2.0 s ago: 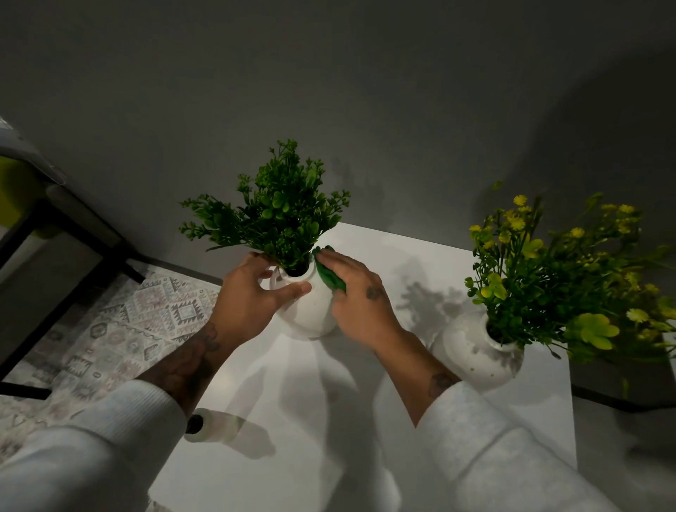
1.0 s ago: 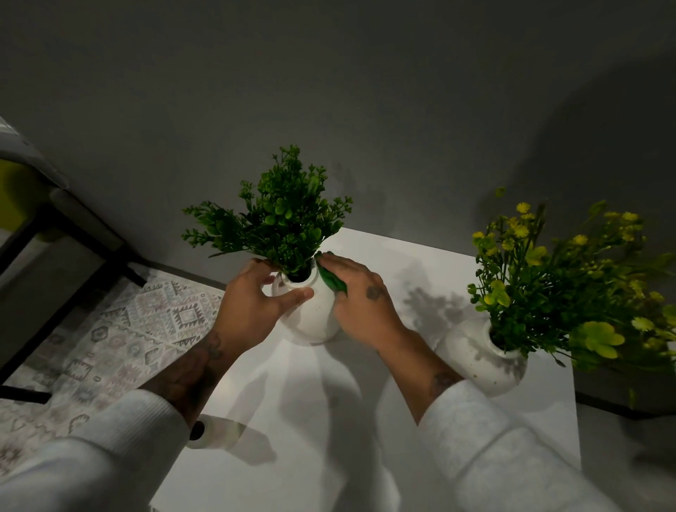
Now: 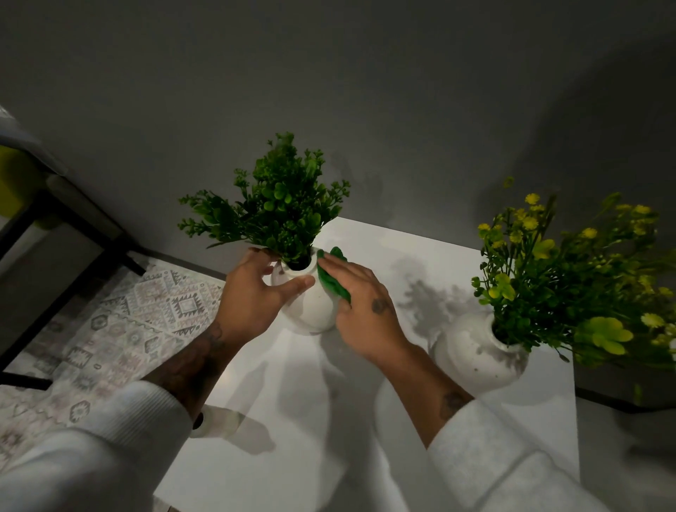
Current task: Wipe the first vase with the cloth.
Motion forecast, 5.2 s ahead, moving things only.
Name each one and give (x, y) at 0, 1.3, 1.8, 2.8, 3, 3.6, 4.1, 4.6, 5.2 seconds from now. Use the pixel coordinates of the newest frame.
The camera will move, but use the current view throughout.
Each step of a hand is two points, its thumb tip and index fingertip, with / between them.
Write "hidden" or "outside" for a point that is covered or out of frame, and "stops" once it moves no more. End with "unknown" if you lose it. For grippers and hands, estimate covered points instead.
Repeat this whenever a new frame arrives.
green cloth: (333, 280) (335, 270) (335, 269) (341, 266) (344, 265) (334, 269) stops
left hand: (312, 279)/(292, 254) (311, 277)/(290, 255) (312, 277)/(288, 254) (309, 281)/(290, 264) (309, 284)/(293, 270) (308, 284)/(288, 269) stops
right hand: (347, 300)/(324, 258) (350, 295)/(321, 254) (352, 290)/(325, 247) (360, 284)/(328, 249) (358, 281)/(328, 249) (354, 282)/(324, 250) (353, 285)/(327, 252) (354, 287)/(326, 251) (347, 283)/(323, 247)

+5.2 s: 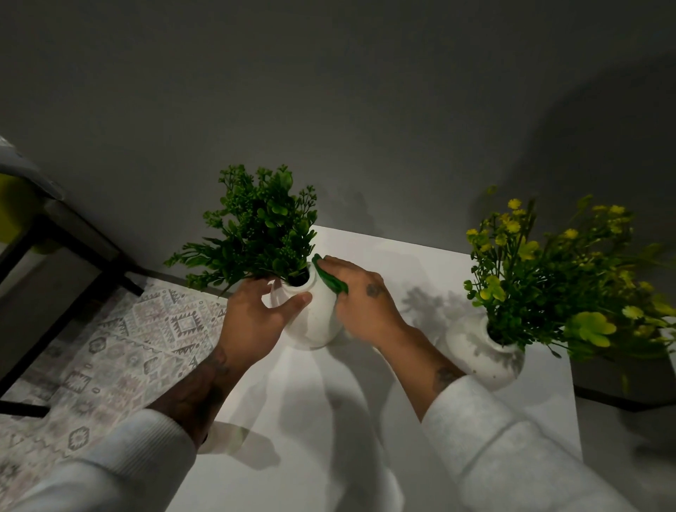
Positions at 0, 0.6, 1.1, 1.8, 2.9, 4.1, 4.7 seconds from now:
green cloth: (331, 279) (328, 287) (335, 279) (354, 326) (330, 292) (328, 282) (352, 340)
right hand: (344, 292)/(320, 258) (341, 299)/(320, 264) (351, 295)/(324, 261) (362, 328)/(345, 294) (344, 312)/(322, 269) (346, 297)/(319, 261) (358, 335)/(343, 305)

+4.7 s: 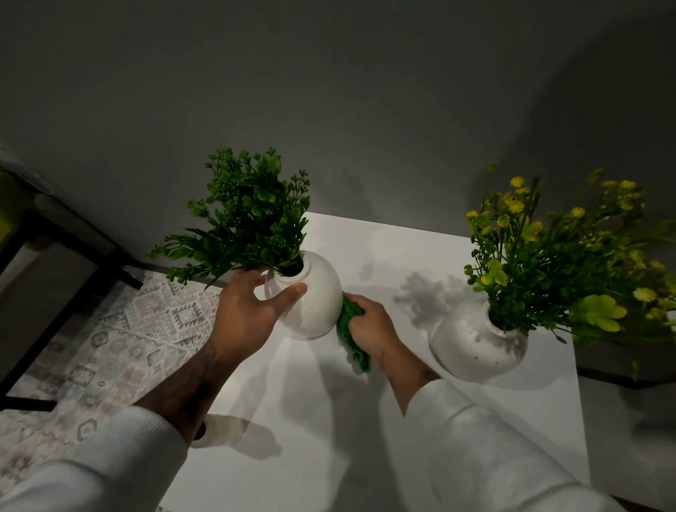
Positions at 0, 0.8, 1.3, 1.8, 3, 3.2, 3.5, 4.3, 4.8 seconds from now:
green cloth: (351, 328) (323, 271) (324, 270) (325, 272) (330, 269) (329, 271) (327, 281) (326, 277) (326, 275)
left hand: (302, 285)/(281, 268) (303, 284)/(276, 273) (283, 294)/(266, 274) (286, 297)/(267, 274) (299, 289)/(286, 271) (298, 288)/(287, 268) (300, 288)/(285, 273) (300, 288)/(277, 270) (301, 289)/(278, 273)
right hand: (357, 323)/(340, 294) (341, 290)/(310, 253) (345, 284)/(312, 251) (346, 284)/(308, 252) (350, 284)/(318, 247) (350, 286)/(318, 246) (348, 303)/(320, 263) (343, 290)/(317, 250) (339, 288)/(315, 249)

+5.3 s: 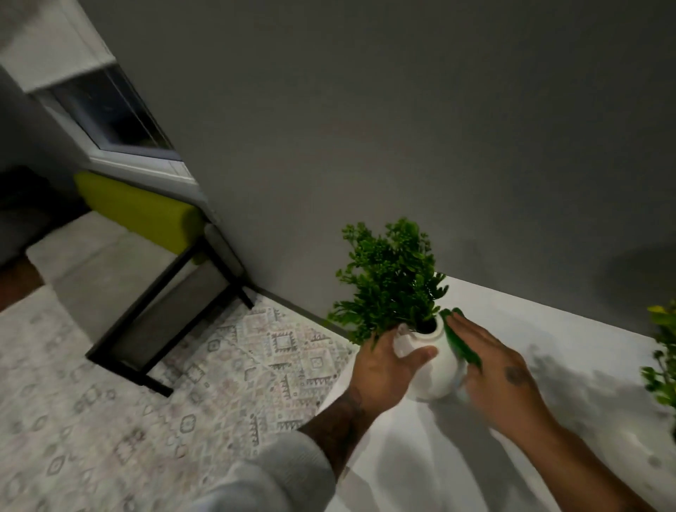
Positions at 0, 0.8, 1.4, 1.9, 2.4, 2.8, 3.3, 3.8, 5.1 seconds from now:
white vase with green plant: (432, 362) (431, 364) (432, 362) (434, 362) (435, 359) (434, 360) (433, 360) (433, 364) (417, 358)
green cloth: (459, 344) (455, 352) (455, 349) (454, 350) (475, 393) (470, 385) (468, 381) (456, 332) (434, 336)
left hand: (435, 349)/(414, 328) (434, 350)/(421, 330) (433, 346)/(415, 323) (435, 350)/(425, 338) (435, 348)/(415, 328) (433, 350)/(412, 331) (434, 348)/(413, 326) (436, 348)/(413, 320) (423, 351)/(416, 344)
right hand: (469, 366)/(448, 320) (473, 388)/(452, 336) (470, 376)/(452, 327) (470, 383)/(454, 333) (484, 400)/(463, 354) (473, 400)/(475, 349) (460, 399)/(477, 352) (476, 356)/(444, 309) (452, 361)/(420, 340)

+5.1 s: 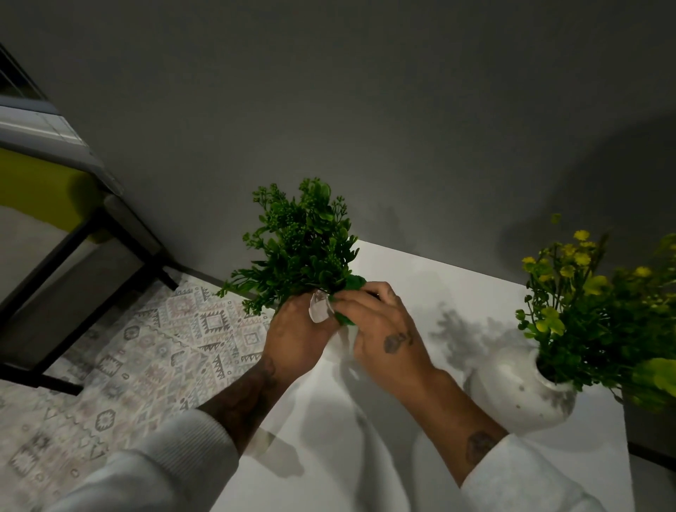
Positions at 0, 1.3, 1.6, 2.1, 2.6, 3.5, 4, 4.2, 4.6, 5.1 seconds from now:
white vase with green plant: (334, 322) (348, 324) (350, 324) (351, 321) (351, 319) (351, 318) (357, 321) (356, 322) (348, 322) (351, 316)
green cloth: (348, 299) (369, 292) (368, 315) (392, 309) (405, 301) (409, 308) (413, 315) stops
left hand: (339, 315)/(333, 308) (350, 309)/(330, 289) (352, 310)/(334, 289) (347, 309)/(333, 288) (368, 307)/(340, 281) (362, 312)/(331, 275) (370, 296)/(340, 277) (366, 297)/(340, 282) (349, 299)/(345, 270) (345, 257)/(323, 250)
right hand: (365, 321)/(335, 304) (384, 303)/(359, 269) (388, 340)/(366, 298) (408, 320)/(376, 280) (418, 308)/(389, 265) (422, 316)/(392, 275) (423, 322)/(397, 281) (420, 324)/(394, 282) (417, 319)/(394, 305) (420, 326)/(393, 283)

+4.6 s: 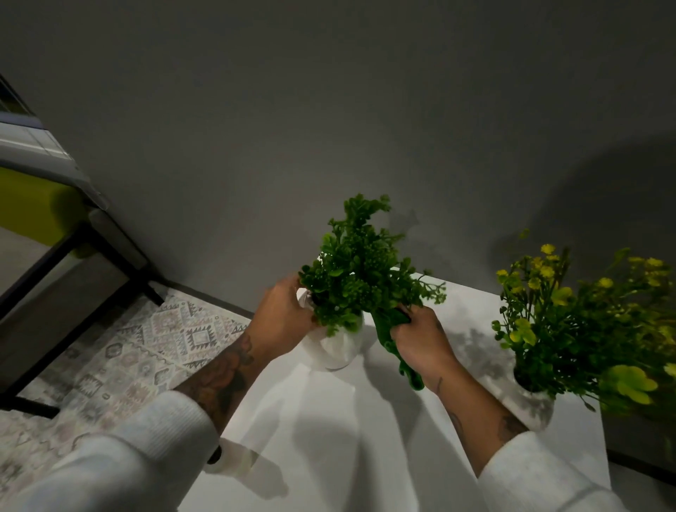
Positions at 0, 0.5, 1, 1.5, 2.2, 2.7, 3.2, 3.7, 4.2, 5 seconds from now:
green cloth: (392, 335) (391, 330) (373, 316) (354, 326) (357, 328) (351, 334) (369, 365) (367, 323) (353, 321) (347, 331)
left hand: (332, 313)/(329, 284) (328, 272)/(307, 265) (323, 282)/(306, 285) (309, 291)/(303, 293) (302, 295)/(300, 301) (289, 298)/(295, 310) (289, 293)/(292, 303) (288, 294)/(282, 303) (288, 295)/(279, 297) (286, 302)/(288, 320)
right hand: (400, 332)/(377, 318) (403, 338)/(376, 296) (384, 326)/(356, 286) (372, 351)/(344, 308) (368, 342)/(343, 304) (365, 356)/(345, 310) (379, 367)/(360, 326) (376, 335)/(351, 297) (364, 334)/(341, 301) (362, 347)/(344, 305)

